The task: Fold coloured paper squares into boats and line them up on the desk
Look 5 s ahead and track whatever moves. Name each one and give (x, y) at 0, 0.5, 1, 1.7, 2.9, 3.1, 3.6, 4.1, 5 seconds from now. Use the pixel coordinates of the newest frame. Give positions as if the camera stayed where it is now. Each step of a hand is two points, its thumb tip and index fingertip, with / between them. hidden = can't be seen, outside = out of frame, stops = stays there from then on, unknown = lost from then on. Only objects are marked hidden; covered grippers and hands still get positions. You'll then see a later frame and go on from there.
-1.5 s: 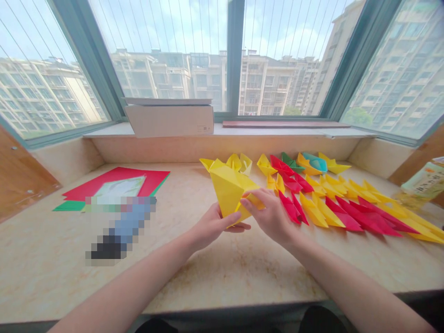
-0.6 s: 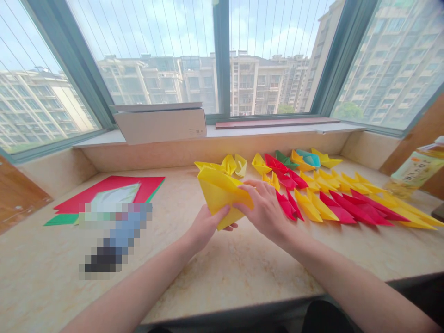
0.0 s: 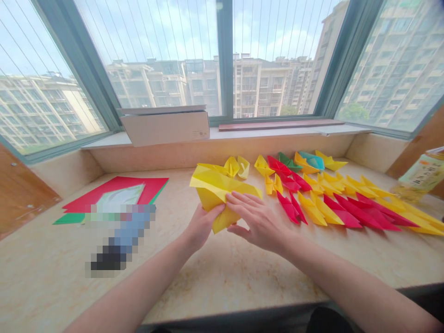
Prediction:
yellow folded paper: (222, 191) (239, 188) (230, 207) (217, 202) (220, 206) (218, 202) (213, 195) (213, 199) (220, 203)
left hand: (227, 204)/(229, 194) (214, 195)/(225, 185) (219, 198)/(222, 190) (231, 211)/(229, 187) (218, 205)/(221, 190) (223, 213)/(222, 193) (211, 199)/(211, 188) (212, 200)/(210, 192) (224, 203)/(223, 197)
right hand: (231, 226)/(225, 206) (249, 194)/(242, 191) (236, 210)/(233, 204) (239, 219)/(224, 198) (234, 212)/(229, 205) (236, 212)/(234, 197) (245, 198)/(244, 176) (243, 206)/(239, 185) (238, 207)/(241, 213)

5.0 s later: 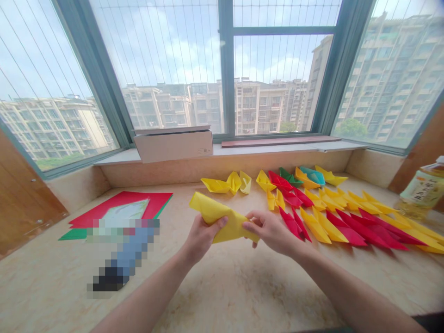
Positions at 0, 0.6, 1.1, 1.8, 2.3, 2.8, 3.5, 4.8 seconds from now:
yellow folded paper: (224, 219) (234, 231) (231, 229) (222, 212) (217, 208) (216, 209) (214, 211) (208, 211)
left hand: (228, 218)/(227, 213) (227, 217)/(232, 217) (215, 210)/(227, 206) (216, 208)/(220, 204) (217, 207)/(218, 204) (232, 225)/(233, 215) (231, 228)/(234, 225) (227, 216)/(228, 215)
right hand: (243, 223)/(245, 229) (243, 223)/(248, 235) (241, 220)/(246, 234) (247, 213)/(236, 220) (240, 228)/(233, 221) (239, 226)/(233, 228) (246, 227)/(235, 233) (245, 220)/(237, 214)

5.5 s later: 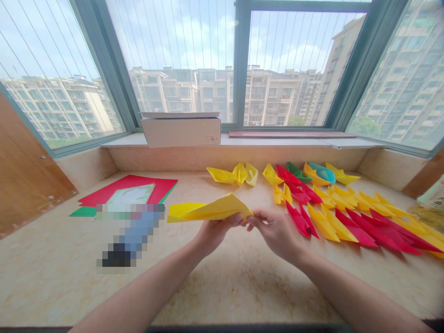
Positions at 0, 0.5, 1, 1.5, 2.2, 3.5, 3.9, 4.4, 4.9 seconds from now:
yellow folded paper: (216, 209) (237, 183) (240, 186) (244, 187) (243, 186) (242, 194) (242, 200) (239, 188) (236, 186)
left hand: (241, 215)/(244, 216) (212, 190)/(205, 176) (209, 190)/(208, 185) (218, 196)/(217, 201) (216, 194)/(214, 190) (213, 205)/(224, 200) (212, 207)/(221, 202) (214, 199)/(218, 191) (209, 195)/(210, 179)
right hand: (248, 216)/(245, 224) (258, 201)/(257, 208) (262, 200)/(260, 206) (268, 194)/(267, 202) (269, 193)/(267, 200) (267, 191)/(266, 208) (259, 201)/(256, 201) (262, 199)/(260, 187) (262, 198)/(252, 198)

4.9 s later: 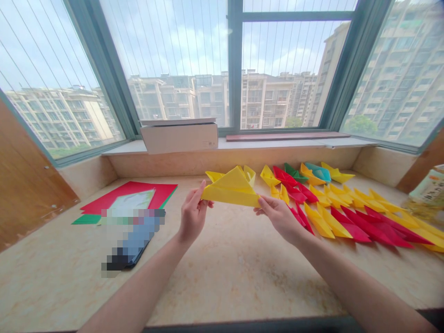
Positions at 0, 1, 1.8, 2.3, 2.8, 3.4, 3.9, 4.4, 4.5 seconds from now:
left hand: (208, 199)/(208, 182) (207, 198)/(214, 186) (210, 195)/(213, 194) (220, 201)/(220, 199) (221, 204)/(206, 208) (216, 199)/(207, 193) (217, 199)/(212, 193) (217, 200)/(217, 194) (217, 200)/(218, 195)
right hand: (258, 199)/(249, 200) (266, 193)/(264, 188) (266, 192)/(264, 186) (267, 191)/(266, 186) (261, 196)/(262, 193) (264, 194)/(265, 192) stops

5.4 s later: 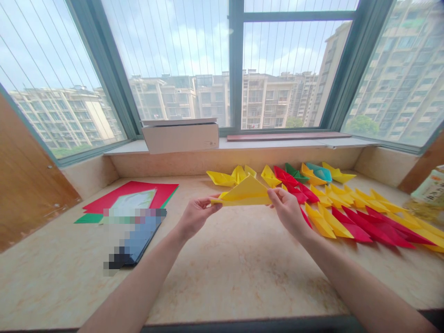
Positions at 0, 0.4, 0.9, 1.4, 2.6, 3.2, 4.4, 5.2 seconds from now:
yellow folded paper: (246, 193) (250, 202) (253, 196) (250, 198) (250, 206) (249, 207) (247, 200) (237, 186)
left hand: (224, 206)/(226, 199) (230, 216)/(232, 212) (226, 206)/(228, 203) (224, 208)/(228, 208) unknown
right hand: (267, 191)/(265, 196) (257, 200)/(268, 216) (262, 197)/(268, 211) (261, 199)/(265, 213) (260, 206)/(274, 217) (259, 205)/(266, 216) (262, 197)/(260, 208) (264, 199)/(263, 182)

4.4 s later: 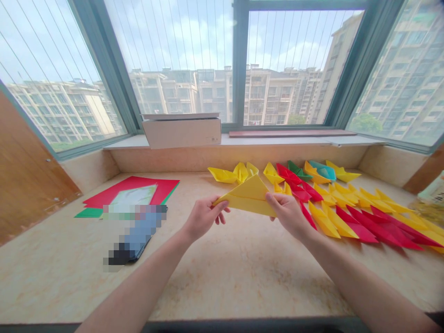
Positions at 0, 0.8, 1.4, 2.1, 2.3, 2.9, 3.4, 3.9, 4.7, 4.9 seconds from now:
yellow folded paper: (250, 197) (240, 182) (237, 181) (235, 184) (234, 185) (238, 196) (239, 203) (238, 202) (232, 189) (232, 186)
left hand: (229, 202)/(230, 206) (223, 193)/(221, 203) (218, 191)/(216, 200) (215, 190)/(213, 199) (214, 190)/(212, 199) (213, 193)/(211, 201) (215, 194)/(212, 203) (215, 194)/(211, 203) (215, 190)/(211, 200) (214, 189)/(211, 198)
right hand: (266, 194)/(263, 205) (267, 196)/(266, 179) (268, 198)/(269, 178) (268, 197)/(265, 190) (266, 202)/(263, 192) (263, 210)/(251, 210) (260, 223)/(246, 219) (255, 217)/(244, 209) (260, 205)/(253, 201) (257, 206)/(254, 193)

